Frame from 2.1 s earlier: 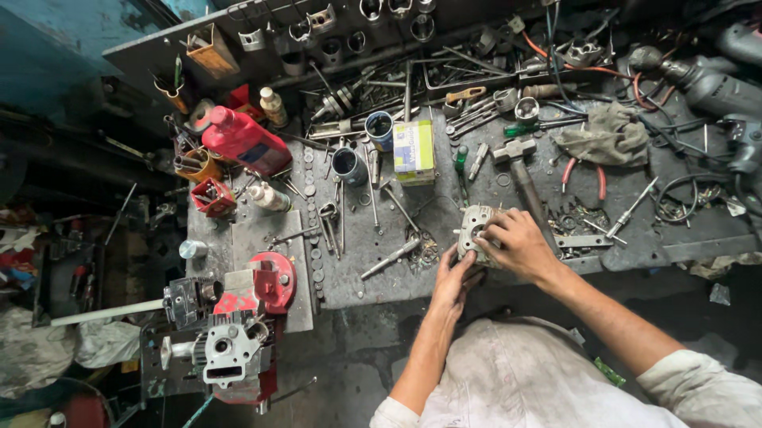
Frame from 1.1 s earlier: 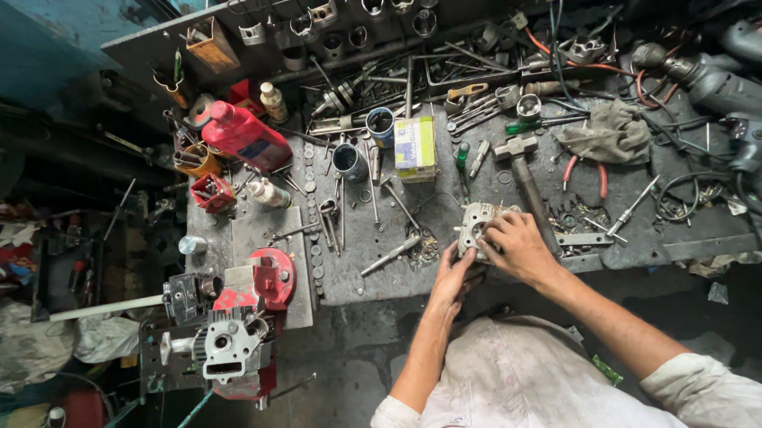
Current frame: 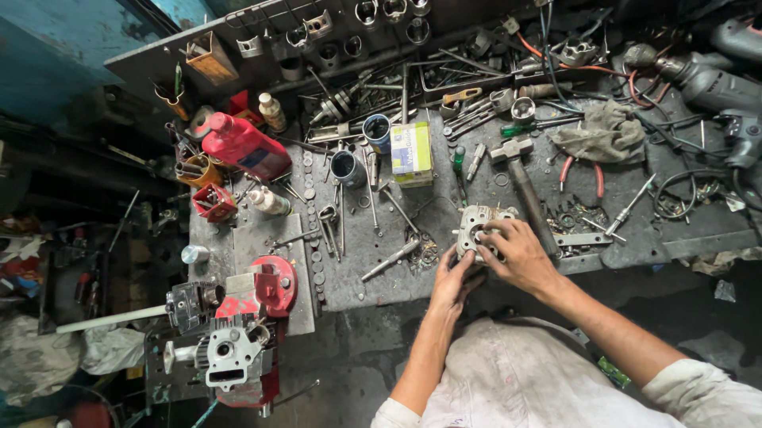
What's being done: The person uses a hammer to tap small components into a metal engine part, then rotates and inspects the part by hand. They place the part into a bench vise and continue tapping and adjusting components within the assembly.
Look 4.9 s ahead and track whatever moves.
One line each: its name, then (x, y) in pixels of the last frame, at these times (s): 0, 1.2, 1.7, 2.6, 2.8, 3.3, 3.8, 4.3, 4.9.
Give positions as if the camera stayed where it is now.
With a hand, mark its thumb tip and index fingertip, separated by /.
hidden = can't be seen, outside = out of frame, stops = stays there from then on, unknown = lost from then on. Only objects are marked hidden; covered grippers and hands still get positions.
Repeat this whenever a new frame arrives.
beige cylinder head with wire: (480, 232) (626, 149) (669, 146) (743, 160) outside outside outside outside outside
left hand: (472, 254)/(463, 243) (599, 163)/(521, 76) (633, 244)/(607, 87) (688, 295)/(710, 86) (739, 291)/outside unknown
right hand: (480, 252)/(482, 239) (702, 208)/(683, 49) outside/(729, 61) outside outside outside outside outside outside

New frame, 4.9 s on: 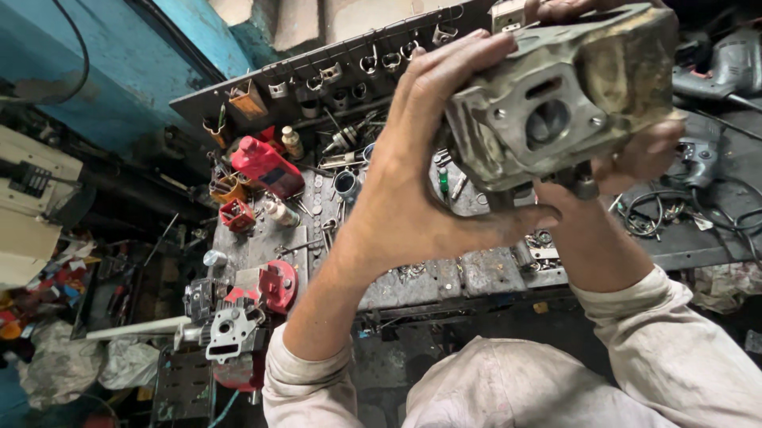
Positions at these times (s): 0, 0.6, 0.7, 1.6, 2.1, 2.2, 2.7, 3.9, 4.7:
beige cylinder head with wire: (562, 100) (573, 180) (556, 200) (495, 270) (415, 280) (389, 285) (428, 295) (475, 254) (470, 259)
left hand: (536, 218)/(488, 55) (564, 299)/(516, 160) (530, 308)/(505, 182) (447, 336)/(471, 323) (395, 352)/(322, 245) (377, 346)/(342, 230) (397, 322)/(419, 255) (454, 277)/(452, 274) (460, 274)/(448, 267)
right hand: (667, 133)/(586, 18) (635, 238)/(609, 97) (590, 260)/(626, 159) (525, 341)/(559, 294) (436, 332)/(455, 302) (413, 351)/(416, 295) (442, 316)/(432, 291) (502, 287)/(476, 268) (468, 256)/(466, 240)

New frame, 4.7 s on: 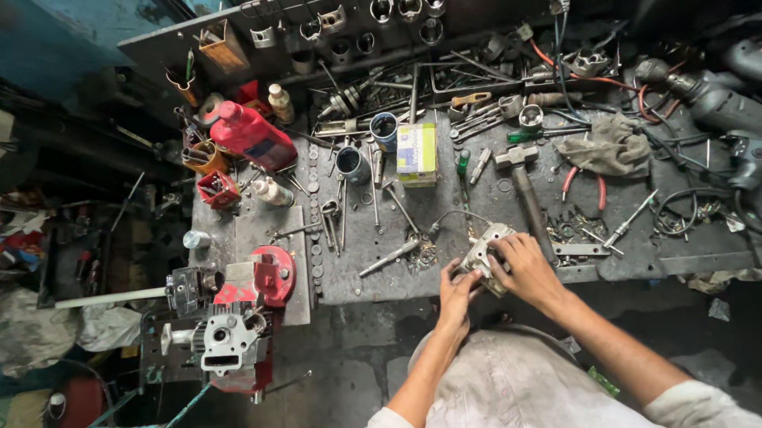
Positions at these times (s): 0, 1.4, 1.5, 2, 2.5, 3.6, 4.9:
silver finned cylinder head: (227, 340) (227, 340) (227, 340) (227, 340) (229, 342) (357, 238) (334, 173)
steel handle of red bench vise: (286, 384) hidden hidden hidden (282, 398) (178, 417) (218, 407)
left hand: (477, 272)/(460, 259) (414, 298)/(399, 292) (367, 329)/(358, 328) (279, 382)/(305, 362) (299, 377)/(316, 373) (196, 399)/(174, 395) (242, 384)/(241, 389)

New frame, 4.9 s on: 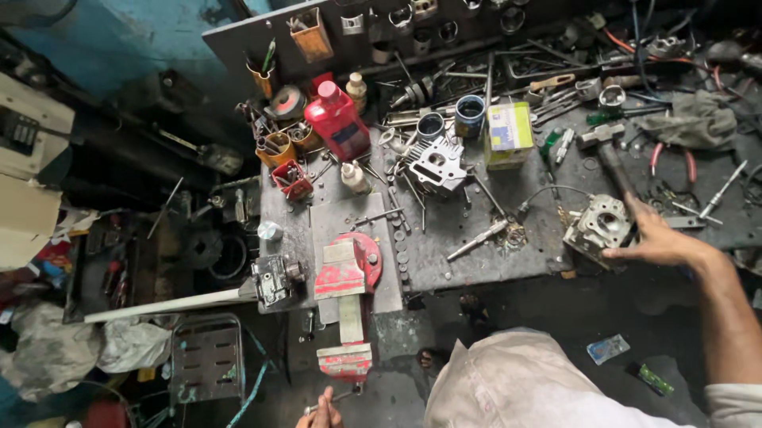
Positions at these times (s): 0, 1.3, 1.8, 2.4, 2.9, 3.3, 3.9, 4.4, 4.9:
beige cylinder head with wire: (600, 228) (334, 311) (319, 325) (317, 328) (325, 321) (319, 328) (324, 326) (330, 322) (319, 322)
steel handle of red bench vise: (335, 399) hidden hidden (365, 379) (372, 378) (374, 361) (387, 373) (357, 389) (328, 363)
left hand: (336, 383)/(337, 388) (348, 369)/(293, 357) (324, 360)/(288, 314) (342, 381)/(375, 361) (421, 393)/(420, 384) (362, 354)/(373, 337) (461, 351)/(456, 352) (337, 390)/(361, 385) (282, 362)/(300, 343)
right hand: (611, 254)/(630, 186) (332, 340)/(353, 268) (351, 360)/(354, 313) (355, 360)/(326, 290) (360, 357)/(328, 284) (358, 359)/(318, 300) (358, 358)/(329, 304) (364, 355)/(337, 305) (356, 353)/(326, 304)

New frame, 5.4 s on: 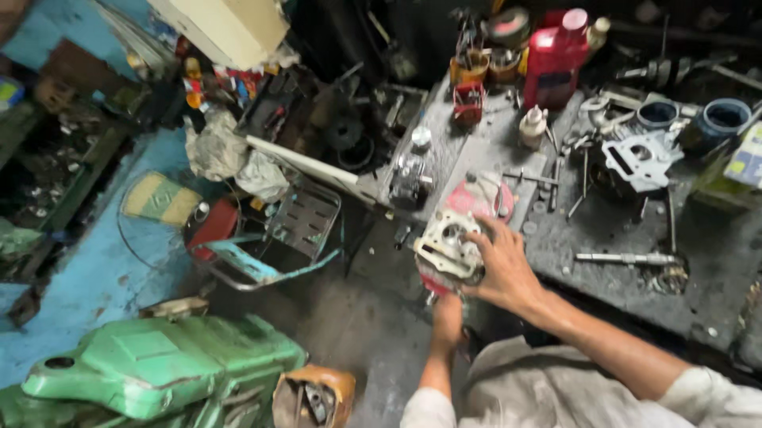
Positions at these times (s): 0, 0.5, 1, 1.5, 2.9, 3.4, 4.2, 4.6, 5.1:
steel handle of red bench vise: (433, 302) (406, 275) (424, 284) (431, 293) (462, 307) (425, 298) (412, 284) (473, 323) (456, 315)
left hand: (488, 295)/(485, 285) (357, 243)/(372, 251) (444, 274)/(437, 288) (420, 264)/(424, 266) (539, 337)/(521, 337) (426, 278)/(431, 270) (373, 228)/(379, 220) (573, 392)/(569, 377) (493, 272)/(483, 275)
right hand: (463, 286)/(464, 227) (463, 286)/(466, 228) (461, 278)/(464, 217) (460, 272)/(465, 213) (468, 285)/(465, 225) (470, 294)/(477, 235) (567, 322)/(570, 306) (564, 379)/(564, 354) (671, 390)/(665, 368)

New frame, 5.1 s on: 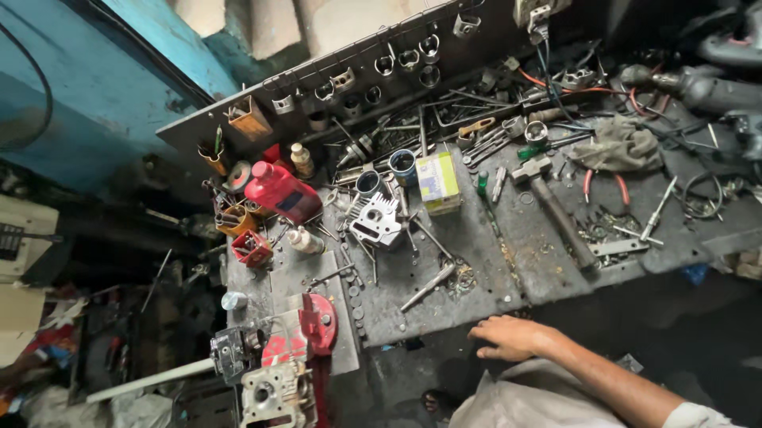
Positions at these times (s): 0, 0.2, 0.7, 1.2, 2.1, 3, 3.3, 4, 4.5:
left hand: (319, 377)/(318, 383) (281, 396)/(286, 400) outside outside outside (351, 421)/(359, 418) (376, 332)/(380, 327) (405, 294)/(414, 296) (326, 416)/(425, 404)
right hand: (480, 355)/(474, 336) (503, 332)/(492, 319) (471, 317)/(460, 310) (421, 322)/(410, 316) (467, 216)/(456, 203) (443, 243)/(438, 235) (388, 314)/(375, 299) (447, 351)/(445, 337) (457, 348)/(450, 332)

